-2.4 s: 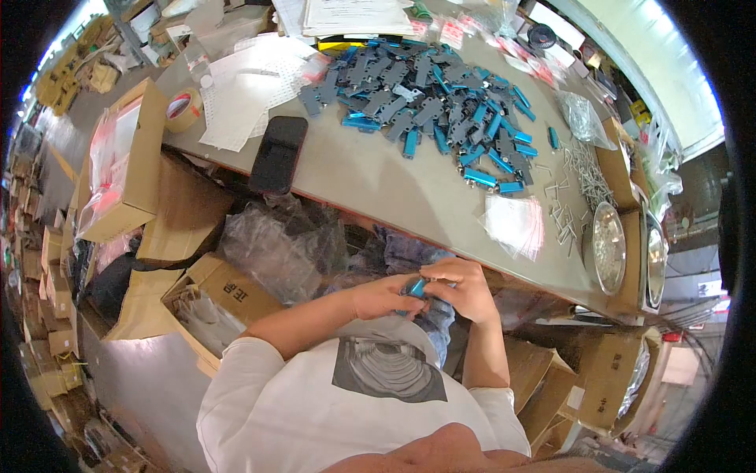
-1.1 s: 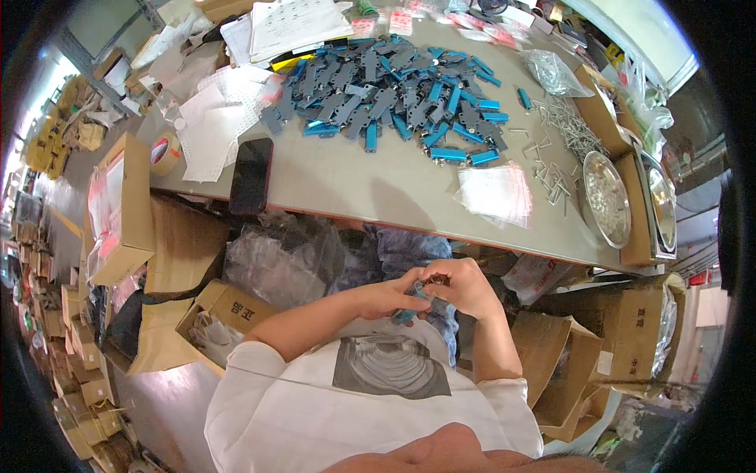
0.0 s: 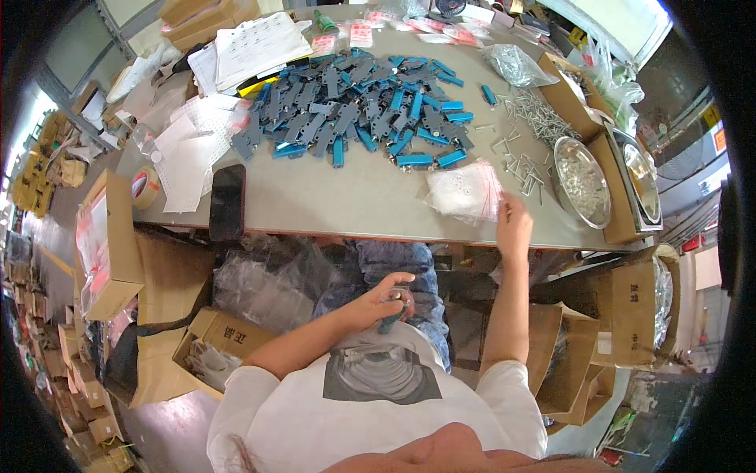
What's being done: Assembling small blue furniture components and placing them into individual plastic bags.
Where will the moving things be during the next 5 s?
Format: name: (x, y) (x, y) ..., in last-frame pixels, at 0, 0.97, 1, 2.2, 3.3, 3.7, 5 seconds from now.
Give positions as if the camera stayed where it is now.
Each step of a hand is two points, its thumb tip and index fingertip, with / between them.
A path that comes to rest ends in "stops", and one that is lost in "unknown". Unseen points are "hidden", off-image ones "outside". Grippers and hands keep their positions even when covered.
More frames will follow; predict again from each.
small clear zip bag: (392, 309) (402, 306) (402, 306) (405, 310) (513, 311) hidden hidden
blue and grey furniture latches: (390, 313) (400, 305) (401, 305) hidden (507, 315) hidden hidden
small clear zip bag: hidden hidden hidden hidden hidden (459, 229) (369, 277)
left hand: (403, 306)/(415, 278) (412, 326)/(420, 282) (413, 326)/(421, 283) (402, 303)/(401, 301) (466, 260)/(471, 241) (448, 243)/(449, 240) (372, 290)/(369, 257)
right hand: (500, 204)/(504, 195) (453, 282)/(456, 274) (437, 289)/(439, 282) (411, 311)/(414, 305) (531, 326)/(535, 325) (547, 319)/(550, 323) (374, 304)/(367, 287)

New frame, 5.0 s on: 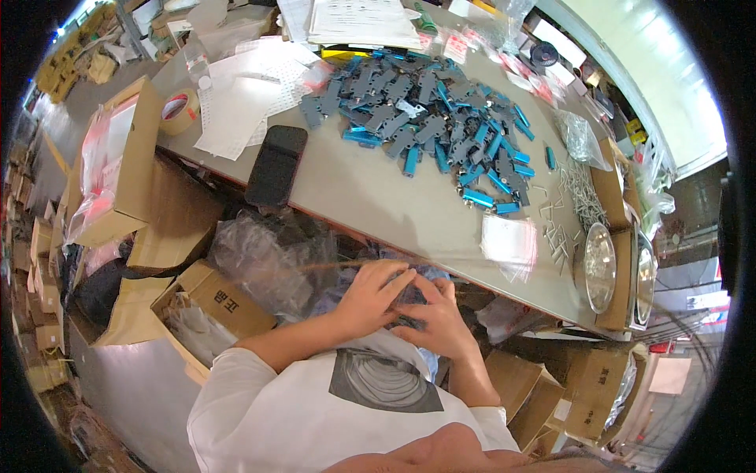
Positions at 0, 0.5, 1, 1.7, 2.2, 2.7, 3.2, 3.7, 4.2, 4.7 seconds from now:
small clear zip bag: (404, 296) (358, 292) (352, 278) (371, 281) (366, 294) (386, 301) (399, 322) (408, 334) (411, 331) (407, 341)
blue and grey furniture latches: hidden hidden (395, 198) (412, 210) (407, 218) (408, 288) (401, 317) (407, 330) (411, 328) (402, 343)
small metal hex key: hidden hidden hidden hidden hidden hidden hidden (565, 268) (458, 317) hidden
left hand: (398, 307)/(413, 277) (367, 296)/(371, 263) (359, 291)/(361, 262) (377, 296)/(380, 265) (383, 285)/(388, 262) (403, 310)/(419, 291) (416, 335)/(436, 294) (421, 350)/(437, 313) (424, 348)/(442, 308) (422, 329)/(440, 310)
right hand: (401, 324)/(400, 305) (368, 304)/(359, 285) (406, 212)/(388, 189) (426, 232)/(422, 213) (416, 229)/(401, 211) (416, 298)/(401, 275) (477, 277)/(475, 266) (564, 276)/(568, 272) (475, 314)/(478, 310) (426, 329)/(427, 324)

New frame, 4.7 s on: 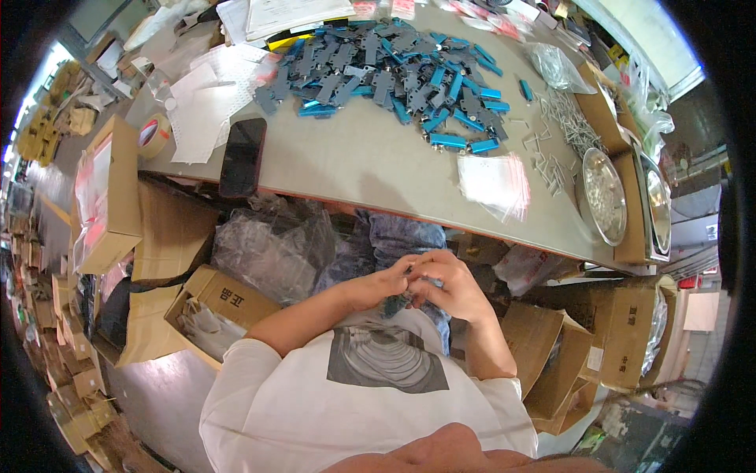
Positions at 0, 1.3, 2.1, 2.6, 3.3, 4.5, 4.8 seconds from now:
small clear zip bag: (398, 300) (413, 286) hidden hidden hidden hidden hidden
blue and grey furniture latches: (395, 304) (412, 290) hidden hidden hidden hidden hidden
small clear zip bag: hidden hidden (492, 202) (408, 267) (369, 253) (365, 242) (372, 253)
left hand: (409, 285)/(433, 265) (410, 280)/(409, 277) (492, 237)/(493, 229) (429, 245)/(421, 244) (378, 257)/(375, 233) (376, 251)/(368, 225) (384, 263)/(378, 238)
right hand: (415, 285)/(415, 279) (427, 293)/(433, 286) (557, 329)/(556, 333) (455, 282)/(462, 277) (372, 275)/(370, 253) (415, 185)/(421, 164) (422, 165)/(428, 149)

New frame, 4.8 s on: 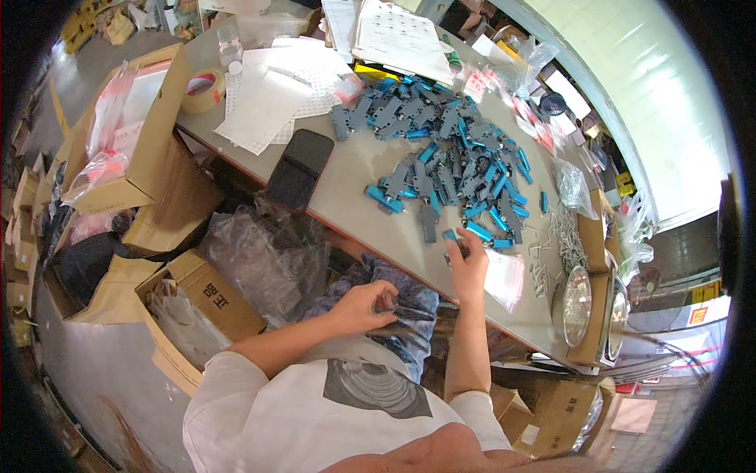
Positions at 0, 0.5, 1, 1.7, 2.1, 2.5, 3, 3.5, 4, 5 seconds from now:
small clear zip bag: (385, 306) (372, 304) (375, 304) (376, 303) (384, 305) (410, 287) (422, 265) (429, 304) (423, 309) (391, 339)
blue and grey furniture latches: (455, 242) (427, 236) (417, 242) (432, 217) (449, 241) (453, 252) (473, 269) (446, 294) (427, 302) (385, 344)
left hand: (394, 319)/(393, 295) (381, 318)/(379, 294) (384, 317)/(383, 294) (387, 319)/(385, 295) (394, 320)/(393, 295) (424, 299)/(428, 259) (435, 278)/(440, 234) (440, 321)/(450, 280) (431, 326)/(439, 284) (401, 351)/(411, 314)
right hand: (452, 244)/(461, 232) (441, 203)/(452, 184) (423, 252)/(427, 238) (425, 218)/(439, 214) (438, 248)/(453, 239) (438, 256)/(448, 240) (462, 270)/(468, 257) (444, 301)/(445, 281) (438, 312)/(435, 292) (514, 264)/(516, 255)

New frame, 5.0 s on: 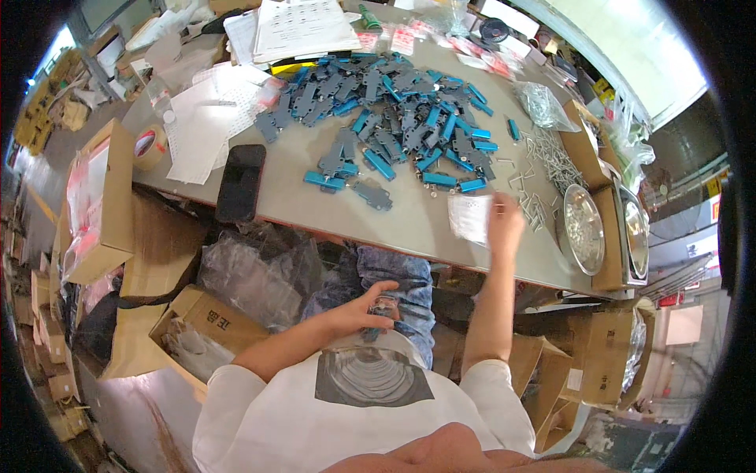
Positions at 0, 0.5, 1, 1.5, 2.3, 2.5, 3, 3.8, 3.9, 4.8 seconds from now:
small clear zip bag: (380, 316) (387, 312) (389, 325) (388, 317) (417, 322) (439, 318) (559, 389) hidden hidden hidden
blue and grey furniture latches: (376, 323) (380, 322) (383, 333) (385, 326) (423, 321) (435, 319) hidden hidden hidden hidden
small clear zip bag: hidden hidden hidden hidden hidden hidden hidden (430, 312) (425, 307) (383, 331)
left hand: (391, 325)/(398, 286) (398, 320)/(404, 287) (394, 304)/(413, 293) (396, 320)/(404, 296) (408, 318)/(407, 315) (430, 306)/(431, 304) (485, 273)/(490, 240) (424, 318)/(420, 317) (415, 317)/(411, 316) (387, 333)/(385, 315)
right hand: (496, 204)/(496, 194) (554, 232)/(556, 227) (397, 315)/(392, 306) (402, 318)/(404, 311) (423, 329)/(429, 323) (453, 330)/(461, 330) (557, 388)/(554, 391) (430, 316)/(440, 302) (419, 313)/(430, 303) (385, 353)/(383, 335)

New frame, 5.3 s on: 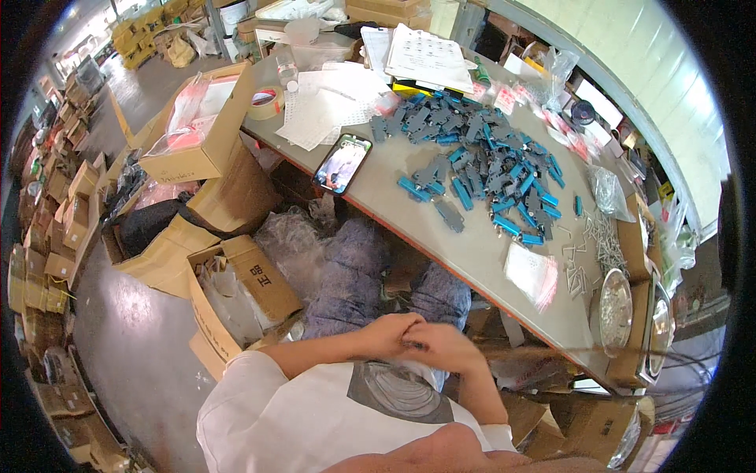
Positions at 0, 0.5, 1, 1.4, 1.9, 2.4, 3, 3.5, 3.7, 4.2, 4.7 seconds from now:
small clear zip bag: (413, 343) (422, 327) (417, 322) (411, 315) (424, 286) (425, 298) (421, 290) (425, 304) (427, 306) (429, 314) (423, 311)
blue and grey furniture latches: hidden (460, 220) (482, 204) (471, 215) (449, 286) (467, 296) (444, 315) (442, 312) (447, 306) (442, 309) (423, 309)
left hand: (415, 351)/(427, 321) (420, 343)/(433, 316) (420, 337)/(430, 313) (417, 330)/(424, 305) (436, 280)/(433, 270) (436, 289)/(430, 282) (436, 292)/(432, 276) (441, 311)/(436, 293) (441, 321)/(436, 292) (439, 324)/(448, 313) (436, 331)/(447, 302)
right hand: (408, 355)/(408, 340) (463, 232)/(467, 214) (477, 213)/(488, 207) (472, 226)/(485, 214) (435, 292)/(448, 288) (464, 294)/(467, 294) (449, 319)/(462, 303) (457, 302)/(463, 299) (450, 303)/(461, 292) (449, 316)/(459, 296) (460, 285)/(461, 277)

